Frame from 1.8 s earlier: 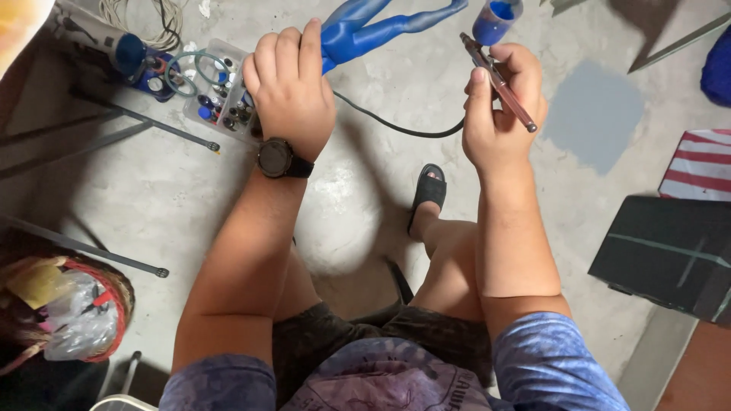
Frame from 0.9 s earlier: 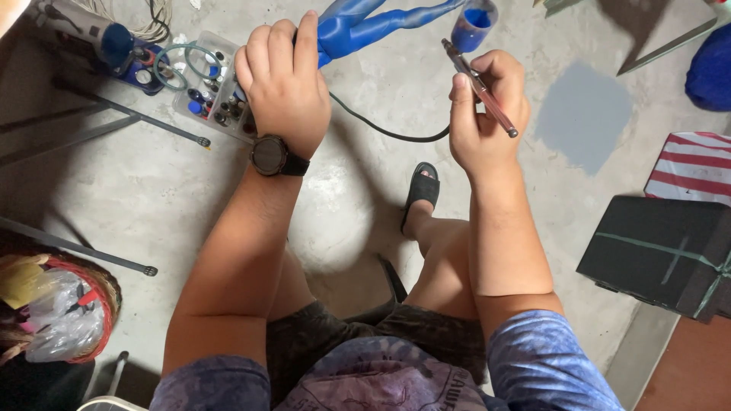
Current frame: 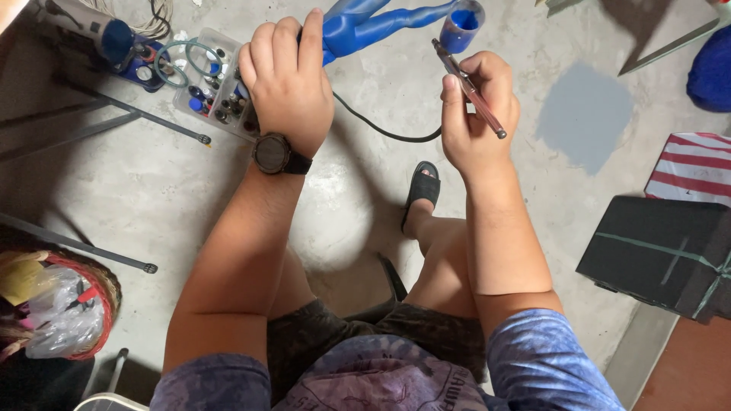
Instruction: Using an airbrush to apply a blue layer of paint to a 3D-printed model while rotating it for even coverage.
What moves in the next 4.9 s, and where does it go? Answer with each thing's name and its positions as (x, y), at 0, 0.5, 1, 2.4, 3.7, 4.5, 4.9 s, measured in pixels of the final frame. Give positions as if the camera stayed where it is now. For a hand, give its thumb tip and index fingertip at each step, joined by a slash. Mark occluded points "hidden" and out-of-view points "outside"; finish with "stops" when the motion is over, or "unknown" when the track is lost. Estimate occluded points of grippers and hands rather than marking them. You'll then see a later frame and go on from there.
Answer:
red-handled airbrush with blue paint cup: (461, 76) (454, 79) (439, 87) (465, 87) (489, 74) (492, 70) (500, 66)
left hand: (302, 52)/(315, 14) (297, 50)/(317, 15) (299, 51)/(319, 16) (286, 38)/(310, 12) (286, 44)/(304, 11) (284, 50)/(300, 11) (288, 56)/(301, 11)
right hand: (455, 78)/(463, 75) (447, 81)/(457, 76) (429, 91)/(444, 81) (458, 89)/(469, 84) (480, 73)/(494, 66) (484, 70)/(497, 61) (492, 66)/(505, 59)

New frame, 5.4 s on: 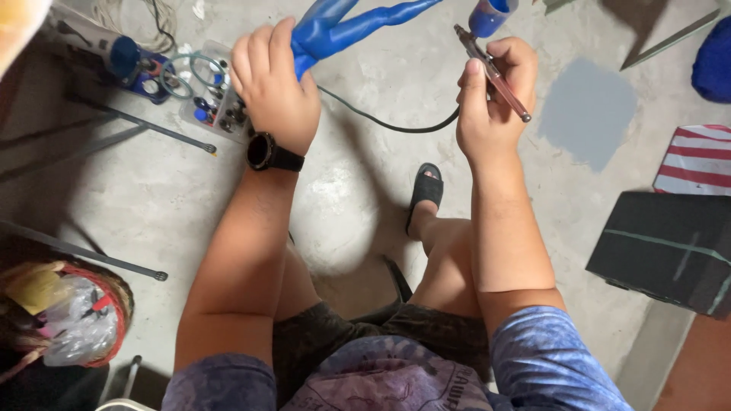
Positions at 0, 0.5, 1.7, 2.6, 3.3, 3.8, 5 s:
blue 3D-printed human figure: (316, 40) (319, 55) (324, 60) (328, 54) (340, 60) (350, 62) (355, 63)
red-handled airbrush with blue paint cup: (485, 63) (484, 59) (471, 65) (463, 68) (463, 66) (439, 86) (433, 91)
left hand: (306, 80)/(290, 21) (317, 90)/(303, 52) (318, 93)/(309, 54) (331, 82)/(337, 67) (330, 85)/(341, 75) (343, 92)/(345, 73) (346, 95)/(352, 78)
right hand: (478, 64)/(491, 51) (478, 60)/(490, 43) (462, 64)/(472, 59) (455, 70)/(466, 54) (456, 68)/(467, 52) (430, 89)/(439, 72) (423, 93)/(435, 84)

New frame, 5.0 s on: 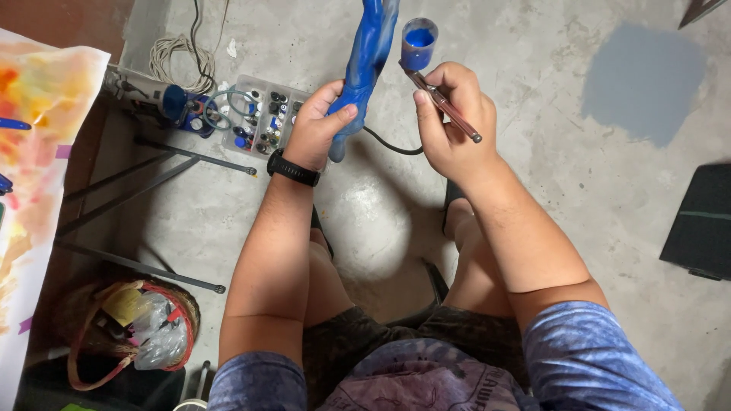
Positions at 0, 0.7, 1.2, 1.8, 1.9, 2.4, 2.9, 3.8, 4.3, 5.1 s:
red-handled airbrush with blue paint cup: (432, 91) (434, 89) (440, 83) (443, 79) (445, 77) (443, 78) (433, 86) (466, 74) (459, 78) (464, 74)
right hand: (422, 95)/(433, 84) (425, 91)/(437, 82) (431, 86)/(441, 76) (433, 81)/(445, 72) (433, 80)/(447, 70) (434, 81)/(443, 72) (426, 89)/(435, 80) (457, 76)/(468, 57) (450, 80)/(462, 71) (455, 76)/(467, 68)

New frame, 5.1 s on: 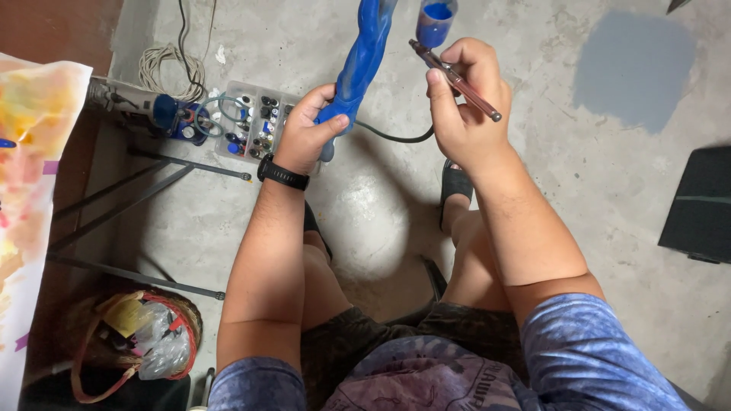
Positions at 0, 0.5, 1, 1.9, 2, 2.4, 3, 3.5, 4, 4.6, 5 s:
blue 3D-printed human figure: (354, 81) (354, 81) (355, 82) (357, 83) (357, 83) (356, 83) (323, 77) (331, 80) (339, 85) stops
red-handled airbrush with blue paint cup: (445, 71) (453, 63) (460, 57) (477, 46) (468, 52) (467, 51) (456, 59) (462, 57) (446, 69) stops
left hand: (346, 117)/(347, 91) (347, 118)/(349, 93) (347, 118)/(350, 93) (348, 119)/(350, 94) (349, 119)/(351, 95) (348, 119)/(350, 95) (315, 98)/(335, 87) (327, 101)/(335, 90) (332, 105)/(341, 95) stops
right hand: (436, 73)/(448, 64) (445, 66)/(460, 54) (452, 60)/(466, 52) (469, 50)/(485, 39) (459, 54)/(476, 43) (456, 53)/(473, 42) (447, 62)/(462, 43) (452, 55)/(463, 41) (435, 69)/(449, 60) (431, 70)/(445, 61) (430, 71)/(444, 63)

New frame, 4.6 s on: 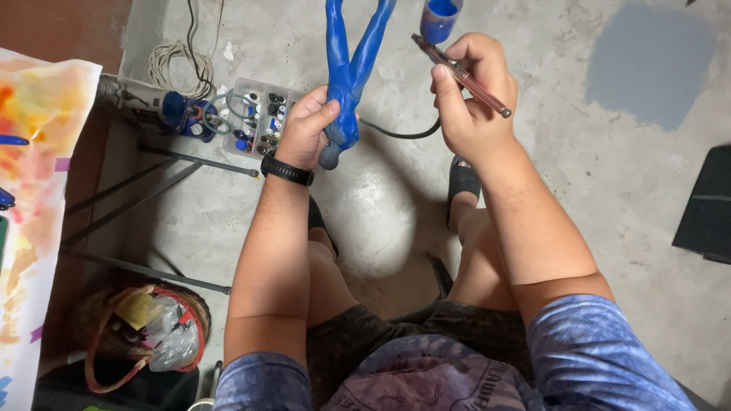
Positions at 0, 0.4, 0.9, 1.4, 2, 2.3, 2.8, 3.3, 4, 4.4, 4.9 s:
red-handled airbrush with blue paint cup: (450, 66) (449, 66) (461, 57) (464, 57) (458, 60) (446, 67) (443, 68) (435, 73) (466, 52) (459, 56) (458, 57)
left hand: (338, 102)/(349, 94) (338, 102)/(350, 99) (344, 103)/(346, 100) (336, 95)/(340, 88) (358, 108)/(348, 91) stops
right hand: (439, 66)/(453, 57) (438, 68)/(452, 59) (453, 59)/(466, 37) (455, 57)/(467, 41) (448, 60)/(459, 42) (436, 70)/(449, 58) (433, 71)/(445, 60) (427, 77)/(439, 66) (457, 53)/(472, 42) (449, 57)/(464, 47) (448, 59)/(462, 50)

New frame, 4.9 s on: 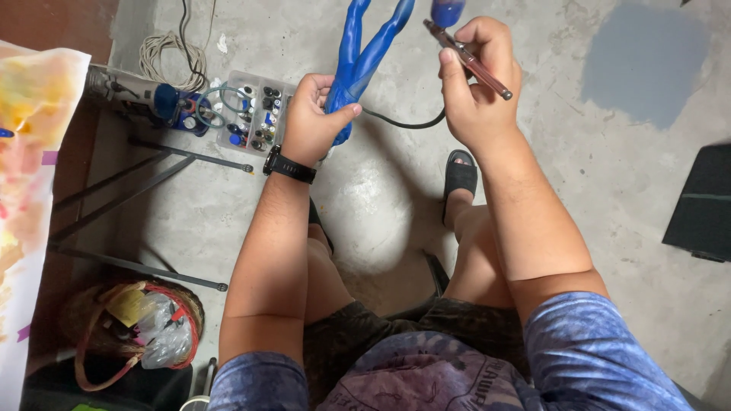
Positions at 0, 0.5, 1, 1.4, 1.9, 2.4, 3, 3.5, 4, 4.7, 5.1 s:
blue 3D-printed human figure: (347, 86) (345, 85) (344, 86) (341, 85) (332, 69) (334, 72) (335, 71) (335, 71) (335, 71) (336, 63) (335, 62)
red-handled airbrush with blue paint cup: (459, 51) (454, 52) (469, 43) (450, 54) (472, 47) (455, 56) (450, 57) (471, 43) (444, 58) (480, 41) (473, 46)
left hand: (356, 106)/(338, 82) (356, 105)/(336, 82) (355, 106)/(335, 82) (354, 103)/(333, 80) (340, 91)/(312, 68) (343, 96)/(314, 69) (344, 97)/(316, 69) (345, 97)/(316, 71) (344, 97)/(316, 70) (333, 90)/(315, 59) (316, 85)/(313, 59)
right hand: (449, 53)/(463, 44) (443, 53)/(458, 45) (460, 42)/(476, 35) (437, 56)/(452, 47) (462, 50)/(476, 26) (444, 58)/(460, 48) (441, 61)/(455, 48) (462, 45)/(478, 31) (434, 61)/(447, 50) (474, 43)/(484, 19) (465, 47)/(476, 38)

